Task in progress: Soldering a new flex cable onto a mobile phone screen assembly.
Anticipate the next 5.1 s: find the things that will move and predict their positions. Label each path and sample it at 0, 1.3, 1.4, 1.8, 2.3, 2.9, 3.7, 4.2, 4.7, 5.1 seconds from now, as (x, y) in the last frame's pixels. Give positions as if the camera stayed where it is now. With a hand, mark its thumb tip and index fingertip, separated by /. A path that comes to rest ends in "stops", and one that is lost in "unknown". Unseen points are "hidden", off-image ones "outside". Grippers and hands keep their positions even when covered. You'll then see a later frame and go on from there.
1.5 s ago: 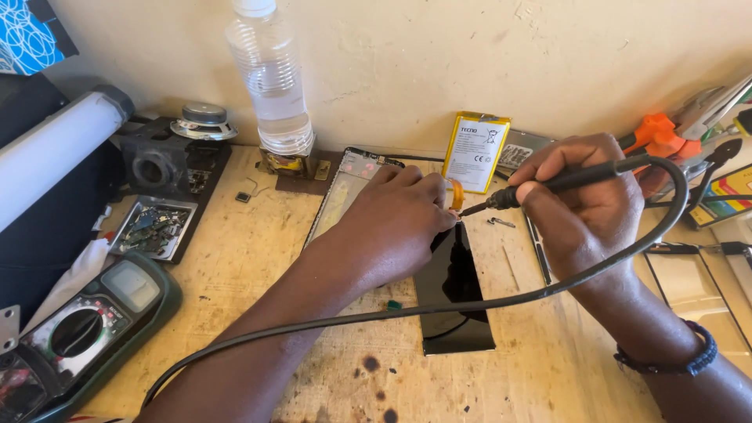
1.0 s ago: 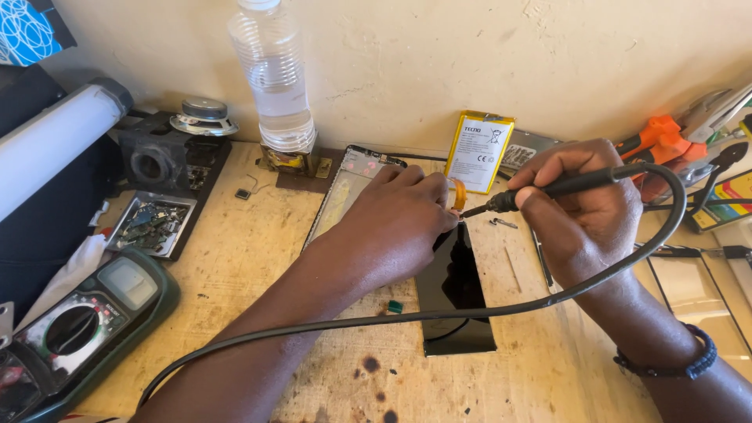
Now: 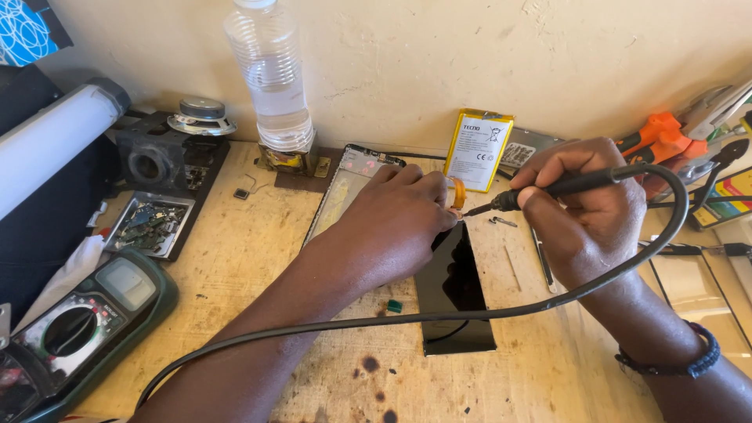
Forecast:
right hand: (528, 189)/(547, 185) (528, 191)/(547, 191) (526, 191)/(547, 191) (525, 191)/(544, 192) (522, 192)/(543, 193) (519, 194)/(538, 195) (520, 196)/(540, 196) (519, 197)/(539, 198) (523, 197)/(545, 197) (521, 198)/(537, 201)

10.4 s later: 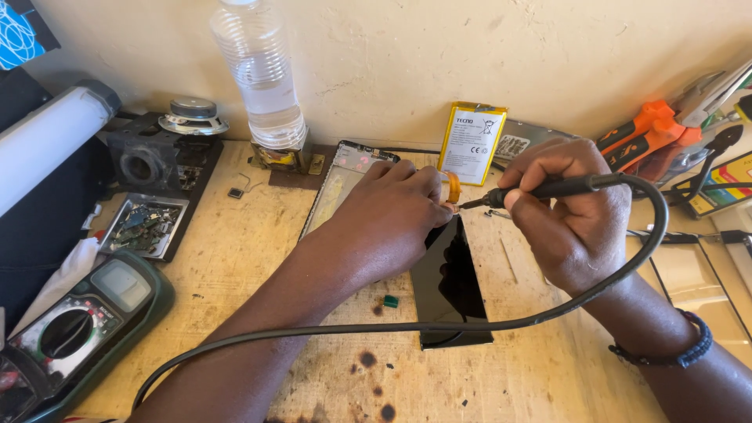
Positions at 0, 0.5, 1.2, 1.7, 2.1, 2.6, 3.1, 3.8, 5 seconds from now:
black soldering iron: (539, 192) (572, 171) (330, 120) (325, 120) (360, 101) (612, 127) (563, 166) (541, 180) (338, 130)
left hand: (430, 224)/(448, 216) (431, 221)/(445, 218) (426, 214)/(437, 205) (448, 212)/(454, 197) (426, 221)/(439, 224) (423, 217)/(432, 219) (419, 226)/(439, 216) (427, 225)/(440, 215) (381, 157)/(377, 143)
right hand: (514, 188)/(531, 190) (543, 164)/(579, 150) (295, 134)/(297, 129) (295, 127)/(293, 134) (335, 107)/(337, 108) (582, 117)/(611, 98) (549, 171)/(567, 147) (528, 187)/(543, 162) (285, 144)/(289, 126)

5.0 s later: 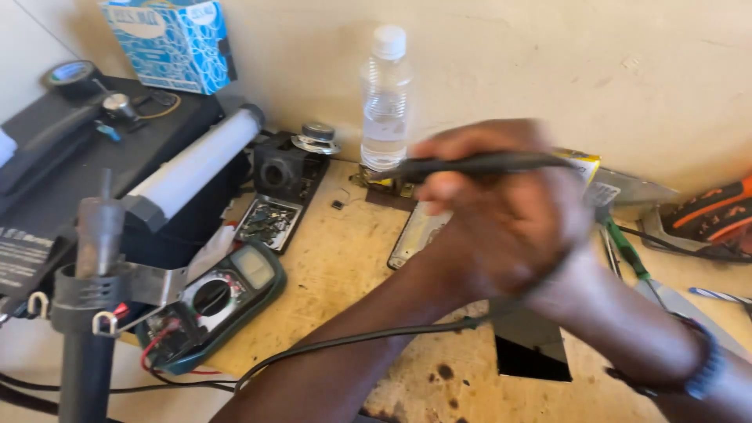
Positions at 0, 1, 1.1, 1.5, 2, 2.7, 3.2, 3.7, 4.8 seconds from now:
black soldering iron: (464, 166) (246, 217) stops
black phone screen with orange flex cable: (529, 329) (529, 329) (529, 329) (529, 329) (529, 329) (537, 281) (538, 273) stops
left hand: (473, 189)/(470, 177) (507, 251)/(519, 245) (497, 247)/(512, 238) (508, 222)/(514, 207) (526, 206)/(516, 201) (539, 165)/(538, 162) (557, 196)/(541, 167) (561, 187)/(547, 156) (562, 186)/(549, 154)
right hand: (444, 175)/(440, 161) (415, 173)/(400, 163) (506, 160)/(497, 154) (572, 219)/(559, 214) (565, 225)/(553, 218) (551, 228)/(546, 205) (562, 219)/(555, 191) (576, 196)/(569, 173) (574, 200)/(570, 190)

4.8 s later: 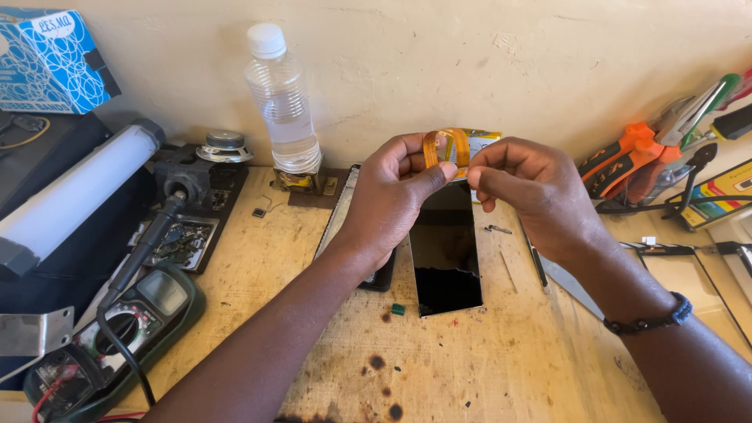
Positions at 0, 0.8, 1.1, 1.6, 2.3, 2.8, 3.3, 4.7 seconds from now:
black phone screen with orange flex cable: (445, 247) (446, 248) (445, 248) (445, 252) (446, 251) (447, 250) (449, 251) (454, 215)
left hand: (457, 165)/(446, 136) (460, 167)/(449, 136) (460, 167)/(448, 139) (463, 171)/(452, 140) (464, 171)/(455, 138) (469, 172)/(460, 137) (468, 174)/(461, 138) (454, 159)/(436, 188)
right hand: (474, 177)/(471, 168) (475, 177)/(470, 178) (481, 175)/(474, 177) (475, 175)/(472, 177) (480, 155)/(477, 170) (467, 172)/(466, 162) (471, 169)/(470, 160) (499, 153)/(487, 140)

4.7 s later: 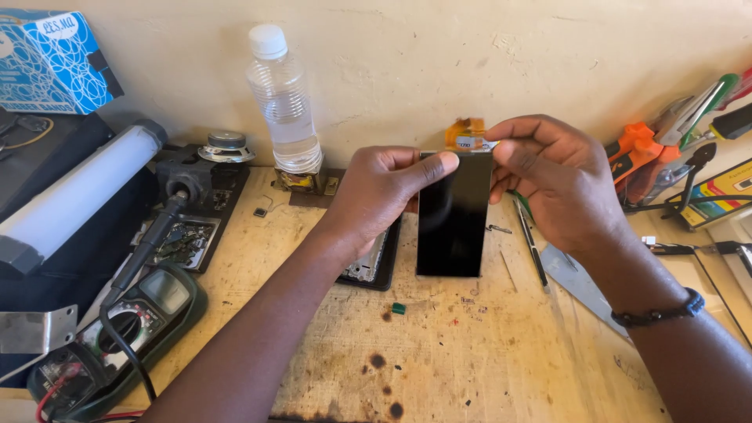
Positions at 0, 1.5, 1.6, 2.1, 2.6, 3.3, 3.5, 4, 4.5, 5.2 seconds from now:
black phone screen with orange flex cable: (454, 214) (460, 174) (458, 174) (454, 173) (457, 172) (452, 163) (450, 162) (456, 161) (444, 151) (498, 209)
left hand: (454, 158)/(436, 187) (442, 149)/(448, 139) (438, 143)/(445, 138) (457, 185)/(457, 159) (451, 172)/(457, 155) (438, 137)/(427, 128) (437, 151)/(419, 138) (422, 136)/(423, 141) (387, 110)/(392, 118) (476, 205)/(478, 207)
right hand: (498, 152)/(487, 140) (444, 207)/(452, 162) (447, 207)/(453, 160) (452, 202)/(466, 171) (452, 199)/(466, 172) (460, 185)/(471, 166) (462, 180)/(471, 161) (475, 174)/(472, 145) (479, 172)/(487, 138) (509, 153)/(516, 120)

